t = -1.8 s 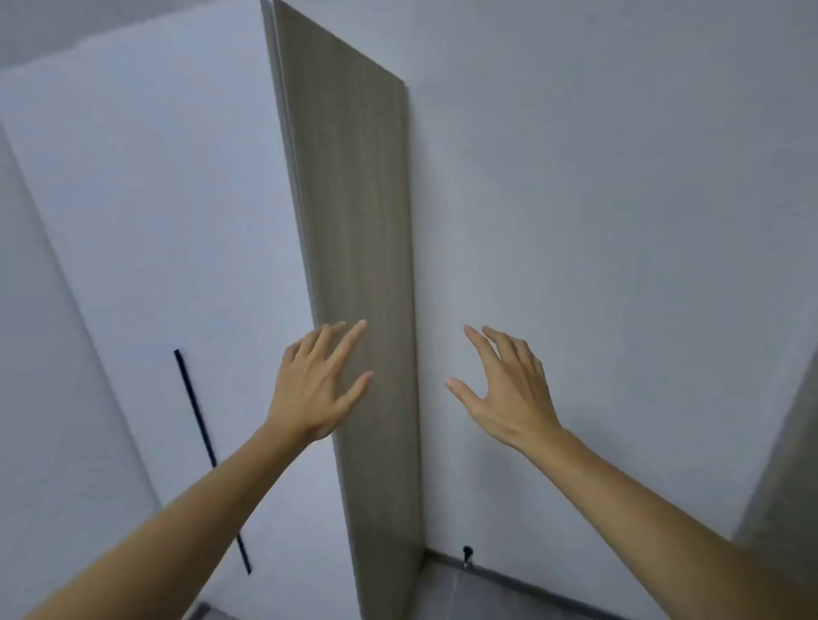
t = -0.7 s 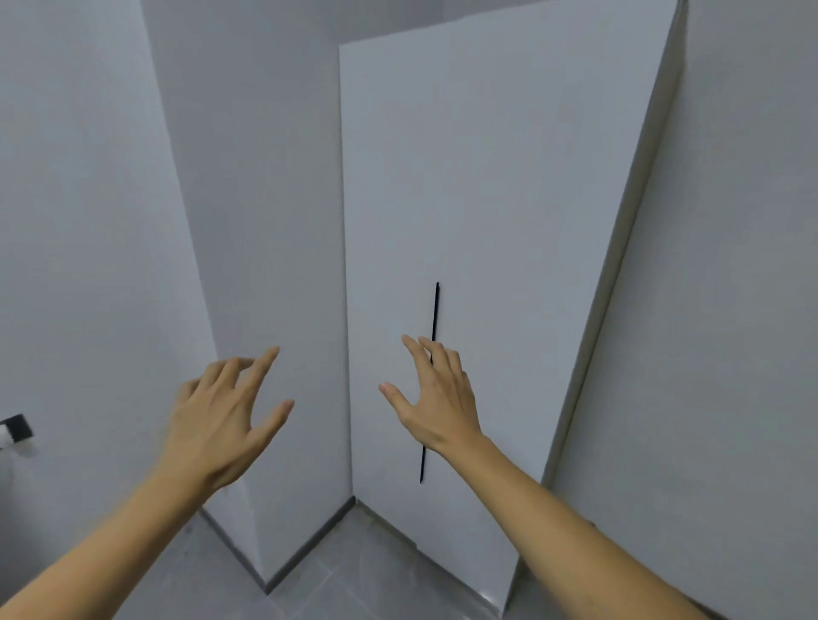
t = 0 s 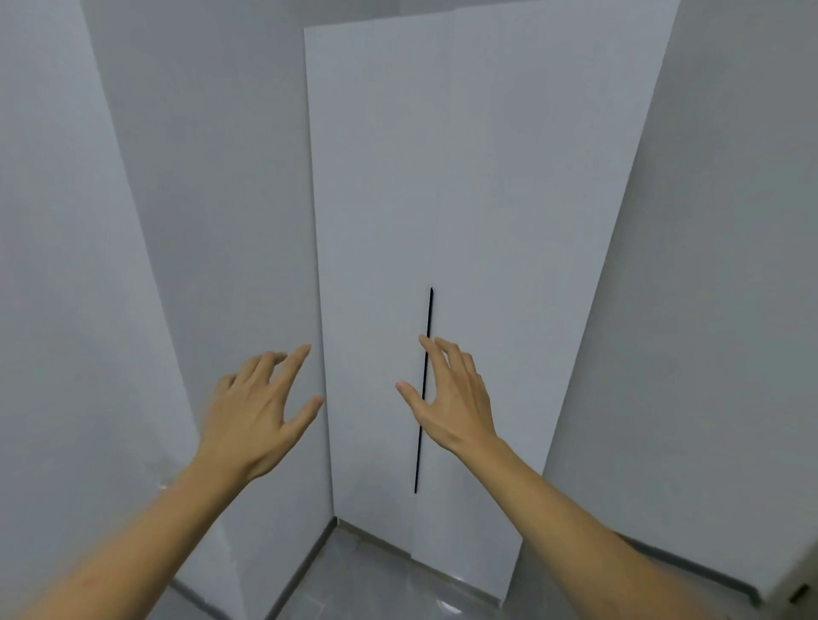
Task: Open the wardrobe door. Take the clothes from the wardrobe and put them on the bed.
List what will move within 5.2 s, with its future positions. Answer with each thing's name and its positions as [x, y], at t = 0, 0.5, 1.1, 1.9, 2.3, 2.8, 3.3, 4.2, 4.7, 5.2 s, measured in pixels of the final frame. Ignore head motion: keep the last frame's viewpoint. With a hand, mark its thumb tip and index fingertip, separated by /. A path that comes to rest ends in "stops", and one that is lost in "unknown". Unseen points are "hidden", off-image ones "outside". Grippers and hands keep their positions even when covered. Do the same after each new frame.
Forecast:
white wardrobe door with long black handle: [511, 294] [511, 294] [511, 294] [535, 278] [536, 303] [582, 359] [595, 404] [691, 358] stops
plain white wardrobe door: [374, 288] [374, 288] [374, 288] [374, 288] [374, 288] [374, 288] [374, 288] [374, 288] [374, 288] [373, 246]
left hand: [316, 392]/[302, 349] [351, 315]/[344, 289] [402, 275]/[406, 251] [430, 251]/[426, 212] [446, 273]/[442, 223] [528, 318]/[536, 254] [574, 334]/[599, 275] [457, 313]/[468, 285] [435, 269]/[446, 250] [430, 266]/[429, 261]
right hand: [403, 380]/[425, 335] [408, 323]/[430, 297] [409, 303]/[434, 287] [412, 303]/[422, 300] [423, 331]/[433, 335] [499, 389]/[512, 382] [552, 421]/[583, 403] [457, 359]/[478, 338] [417, 301]/[443, 292] [413, 299]/[421, 299]

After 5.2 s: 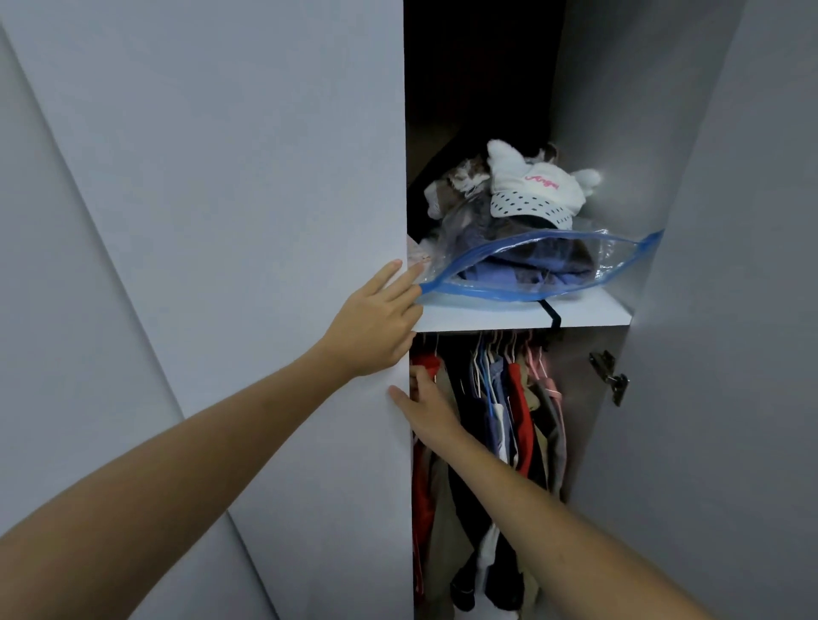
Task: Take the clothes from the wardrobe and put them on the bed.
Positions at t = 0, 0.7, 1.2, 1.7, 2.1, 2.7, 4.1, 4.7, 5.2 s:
plain white wardrobe door: [275, 307] [196, 332] [142, 389] [85, 399] [40, 407] [31, 446] stops
navy trousers on a pink hanger: hidden [317, 539] [317, 539] [317, 539] [317, 539] [317, 539] [317, 539] [317, 539] [345, 425]
left hand: [410, 326]/[401, 315] [325, 479]/[295, 456] [123, 617]/[74, 487] outside outside [266, 576]/[218, 512] [310, 425]/[291, 417] [318, 415]/[300, 400] [307, 404]/[291, 394]
right hand: [385, 386]/[393, 376] [309, 543]/[338, 541] outside/[150, 565] outside/[58, 575] outside/[131, 550] [337, 564]/[348, 484] [318, 397]/[327, 370] [314, 370]/[320, 354] [308, 371]/[309, 369]

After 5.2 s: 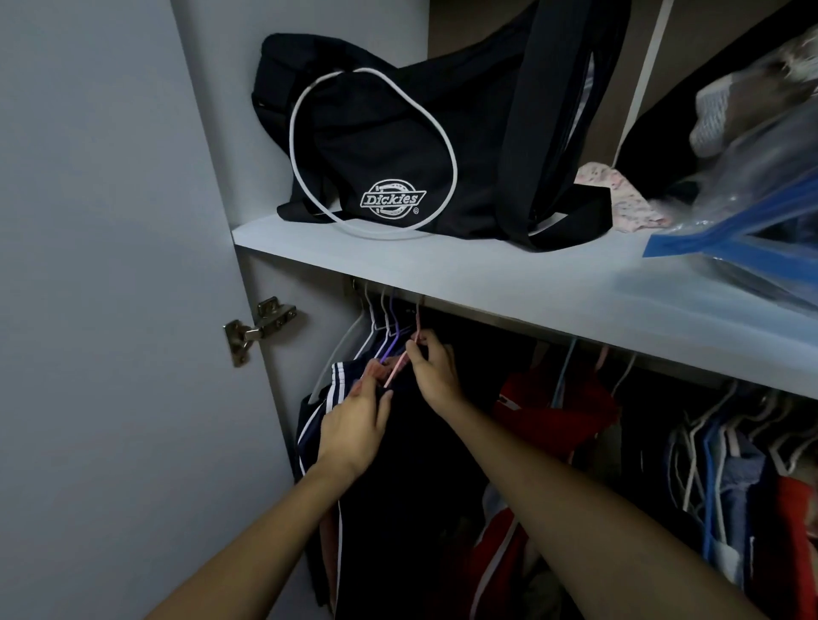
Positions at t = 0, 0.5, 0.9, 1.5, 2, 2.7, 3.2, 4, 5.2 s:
navy trousers on a pink hanger: [396, 467] [359, 493] [219, 565] outside hidden hidden hidden hidden hidden
left hand: [389, 389]/[376, 368] [352, 393]/[335, 398] [252, 471]/[242, 466] outside unknown
right hand: [410, 346]/[413, 344] [393, 345]/[394, 333] [358, 393]/[344, 373] [254, 545]/[284, 521] outside unknown

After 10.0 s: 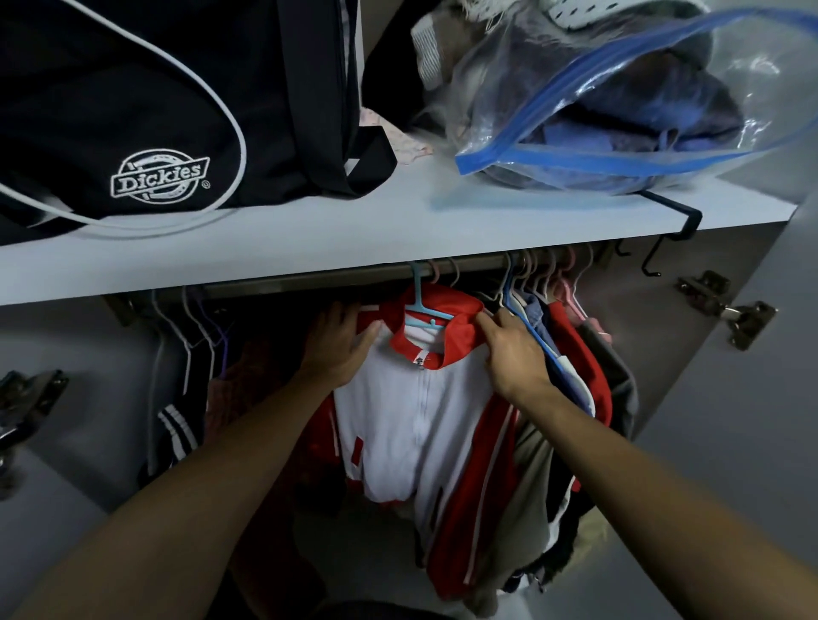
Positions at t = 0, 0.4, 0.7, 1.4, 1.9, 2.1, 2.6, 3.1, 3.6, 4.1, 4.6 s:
red and white jacket on a blue hanger: [419, 428] [416, 425] [413, 428] [433, 443] [473, 537] [511, 609] outside hidden hidden hidden hidden
left hand: [376, 323]/[357, 313] [352, 329]/[336, 325] [333, 323]/[323, 333] [363, 339]/[339, 354] [416, 414]/[373, 446] [484, 458]/[427, 486] outside unknown
right hand: [501, 360]/[481, 323] [508, 350]/[486, 317] [476, 327]/[485, 320] [516, 335]/[530, 338] [608, 420]/[625, 429] [682, 492]/[705, 506] outside unknown

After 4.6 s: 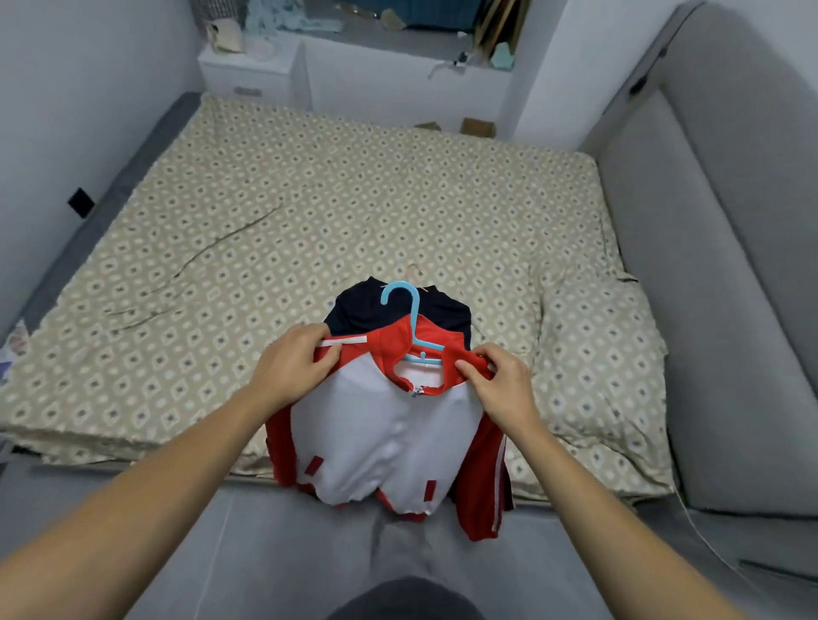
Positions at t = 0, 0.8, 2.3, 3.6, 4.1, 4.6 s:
red and white jacket on a blue hanger: [386, 428] [406, 355] hidden hidden hidden hidden
left hand: [335, 346]/[319, 358] [365, 284]/[361, 284] unknown
right hand: [459, 362]/[468, 364] [446, 287]/[447, 277] unknown

